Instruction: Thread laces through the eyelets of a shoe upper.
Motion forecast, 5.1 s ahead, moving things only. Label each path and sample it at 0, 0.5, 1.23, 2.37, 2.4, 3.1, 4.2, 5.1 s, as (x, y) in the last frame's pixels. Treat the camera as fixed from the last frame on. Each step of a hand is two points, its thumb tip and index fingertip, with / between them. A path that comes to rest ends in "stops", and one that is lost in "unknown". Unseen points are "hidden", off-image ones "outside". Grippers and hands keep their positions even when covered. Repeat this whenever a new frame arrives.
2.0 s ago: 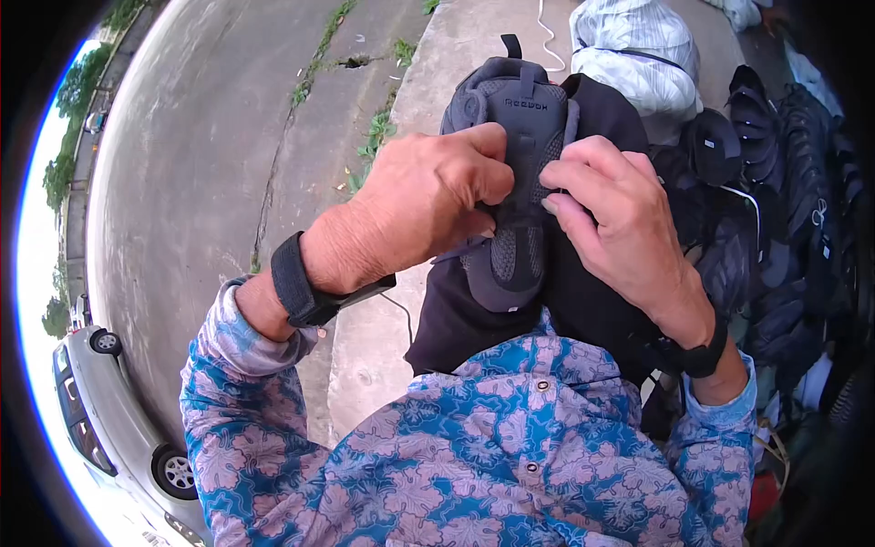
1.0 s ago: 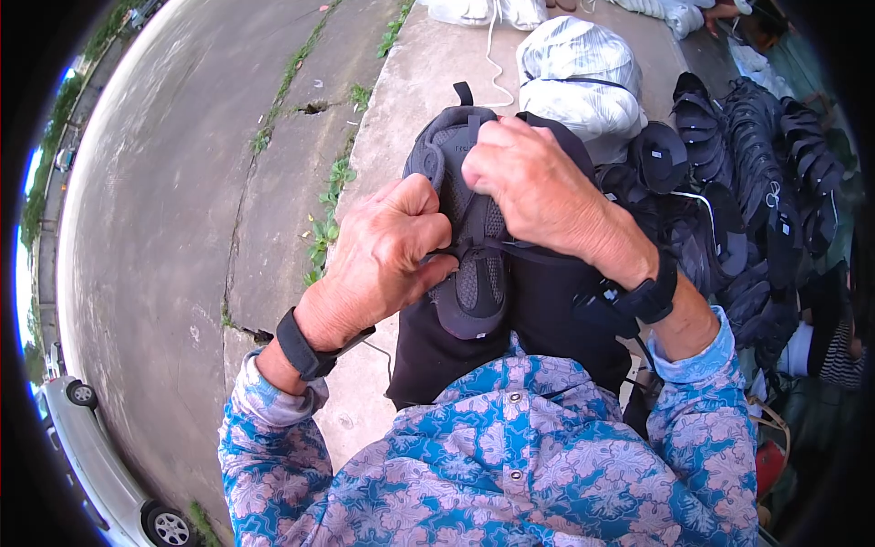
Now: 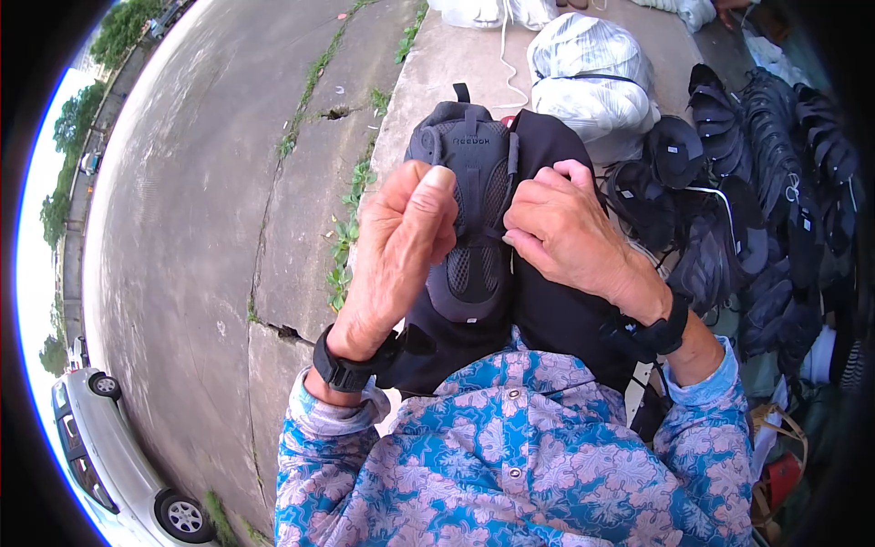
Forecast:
dark gray shoe upper: (468, 205) (466, 209) (456, 187) (448, 171) (447, 171) (457, 212) (453, 211) (463, 160)
dark flat shoelace: (485, 235) (490, 206) hidden hidden hidden (497, 225) (501, 229) hidden
left hand: (441, 170)/(445, 216) (495, 215)/(490, 219) (482, 227)/(473, 231) (449, 227)/(451, 222) (452, 226)/(452, 220) (488, 226)/(483, 233) (485, 228)/(464, 236) (478, 177)/(483, 174)
right hand: (512, 237)/(518, 233) (505, 247)/(500, 185) (490, 246)/(495, 214) (470, 244)/(486, 200) (470, 244)/(487, 199) (500, 251)/(511, 250) (499, 243)/(510, 216) (464, 221)/(486, 208)

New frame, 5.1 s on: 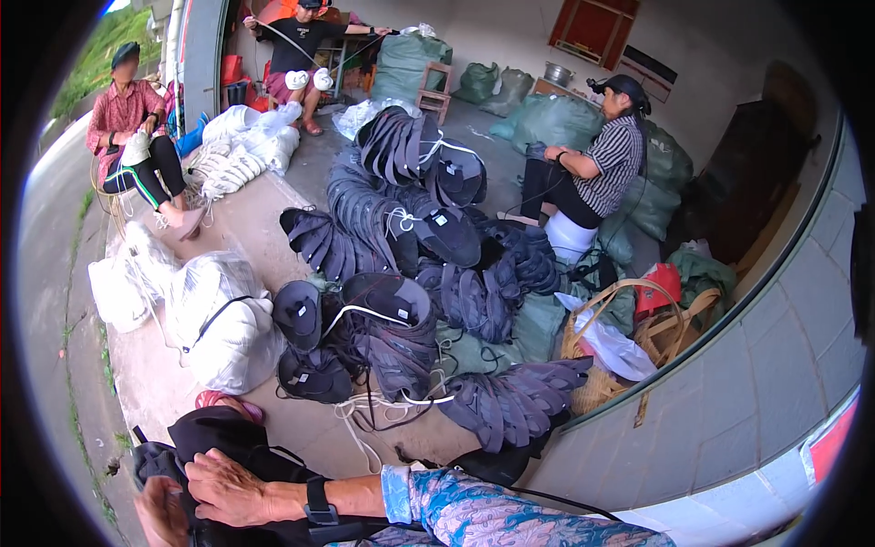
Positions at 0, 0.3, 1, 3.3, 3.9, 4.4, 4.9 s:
dark gray shoe upper: (167, 485) (163, 481) (170, 513) (194, 516) stops
dark flat shoelace: hidden hidden (166, 478) (203, 502) (196, 527) (200, 518) (195, 516)
left hand: (177, 493)/(179, 487) (171, 495)/(180, 489) (164, 488)/(182, 489) (212, 540)/(187, 527) outside/(172, 536) (196, 544)/(184, 537) (172, 546)/(161, 521)
right hand: (206, 516)/(207, 500) (189, 507)/(196, 498) (165, 479)/(159, 475) unknown

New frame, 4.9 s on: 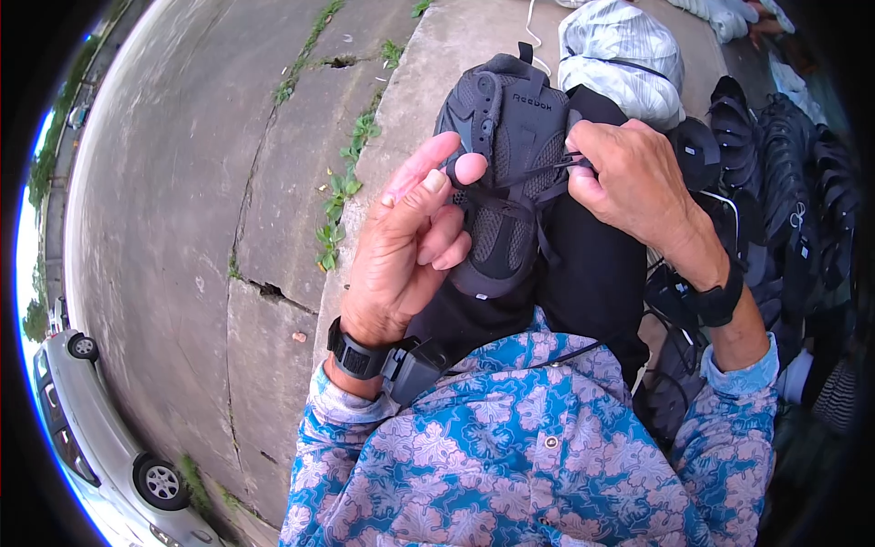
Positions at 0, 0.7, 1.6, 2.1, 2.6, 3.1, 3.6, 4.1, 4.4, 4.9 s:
dark flat shoelace: (517, 182) (514, 182) (522, 178) (530, 179) (557, 188) (565, 189) (582, 183) (561, 178) (546, 173) (542, 176)
left hand: (433, 176)/(449, 139) (455, 196)/(449, 174) (432, 176)/(454, 168) (463, 187)/(475, 175) (521, 215)/(536, 196) (527, 217)/(534, 207) (539, 224)/(545, 210) (513, 155)/(518, 163) (535, 168)/(537, 171) (532, 162)/(528, 173)
right hand: (588, 163)/(588, 150) (598, 152)/(604, 143) (631, 128)/(635, 117) (668, 110)/(670, 97) (578, 189)/(587, 171) (599, 175)/(607, 164) (720, 124)/(725, 119) (592, 166)/(587, 153) (556, 176)/(551, 169) (546, 182)/(552, 179)

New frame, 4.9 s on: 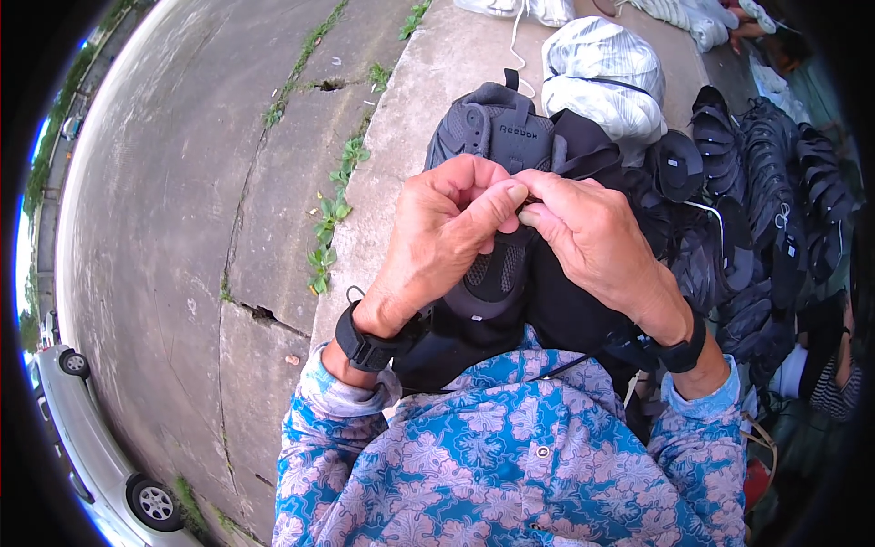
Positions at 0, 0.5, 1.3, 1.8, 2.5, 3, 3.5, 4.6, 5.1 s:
dark gray shoe upper: (492, 196) (495, 196) (504, 194) (505, 179) (497, 191) (492, 198) stops
dark flat shoelace: (528, 200) (526, 197) (563, 134) (565, 102) hidden (583, 212) (406, 177) (446, 197) (452, 187)
left hand: (517, 187)/(514, 197) (504, 170)/(518, 186) (487, 235)/(486, 222) (490, 196)/(492, 188) (762, 24)/(766, 96) outside (127, 114)/(134, 101) (398, 159)/(403, 195) (401, 179)/(400, 213)

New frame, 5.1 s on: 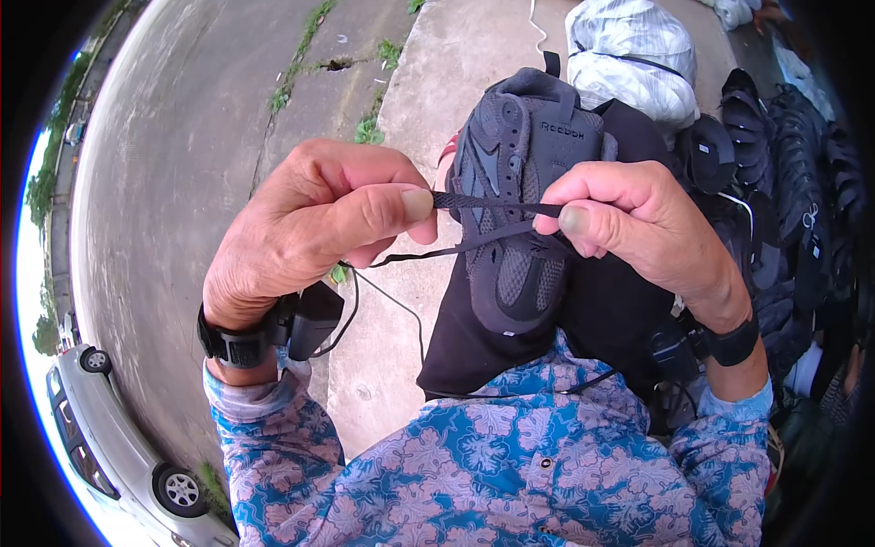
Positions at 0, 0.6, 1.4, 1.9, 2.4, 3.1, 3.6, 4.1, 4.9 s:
dark gray shoe upper: (526, 198) (526, 198) (527, 195) (519, 195) (519, 199) (527, 197) (538, 199) (538, 199) (546, 206)
dark flat shoelace: (485, 205) (532, 196) (518, 208) (525, 224) (508, 229) (437, 209) (520, 204) (501, 193) (532, 213)
left hand: (425, 204)/(425, 237) (534, 204)/(522, 228) (496, 213)/(493, 211) (490, 216)/(486, 223) (496, 220)/(493, 235) (182, 146)/(202, 124) (244, 123)/(291, 78) (314, 100)/(365, 74) (472, 162)/(473, 146)
right hand: (562, 212)/(541, 219) (550, 197)/(533, 177) (548, 208)/(532, 192) (548, 185)/(528, 167) (527, 207)/(527, 198) (568, 194)/(567, 171) (718, 137)/(728, 134) (583, 183)/(598, 171) (728, 158)/(733, 158)

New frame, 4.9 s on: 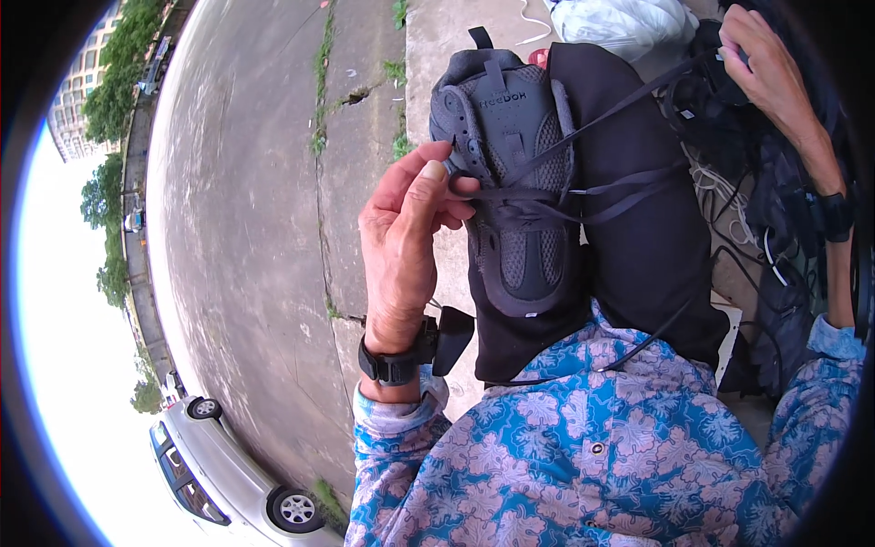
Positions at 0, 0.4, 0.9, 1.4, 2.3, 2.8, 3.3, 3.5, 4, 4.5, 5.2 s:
dark gray shoe upper: (513, 181) (515, 180) (510, 179) (507, 183) (496, 156) (494, 146) (470, 171) (464, 171) (444, 158) (417, 158) (435, 135)
dark flat shoelace: (520, 189) (524, 191) (525, 198) (524, 210) hidden hidden hidden hidden hidden (471, 136) (502, 116)
left hand: (430, 164)/(443, 146) (476, 193)/(469, 174) (483, 192)/(487, 183) (479, 203)/(479, 184) (549, 194)/(549, 207) (544, 196)/(546, 195) (528, 206)/(538, 204) (524, 216)/(529, 222) (476, 188)/(468, 191) (504, 219)/(497, 220) (524, 222)/(518, 232)
right hand: (726, 53)/(732, 51) (772, 49)/(781, 54) (623, 112)/(630, 103) (580, 211)/(588, 196) (566, 210)/(550, 179) (554, 190)/(561, 166) (546, 213)/(538, 187) (541, 220)/(531, 191) (508, 221)/(511, 195) (451, 94)/(460, 99) (498, 58)/(507, 88)

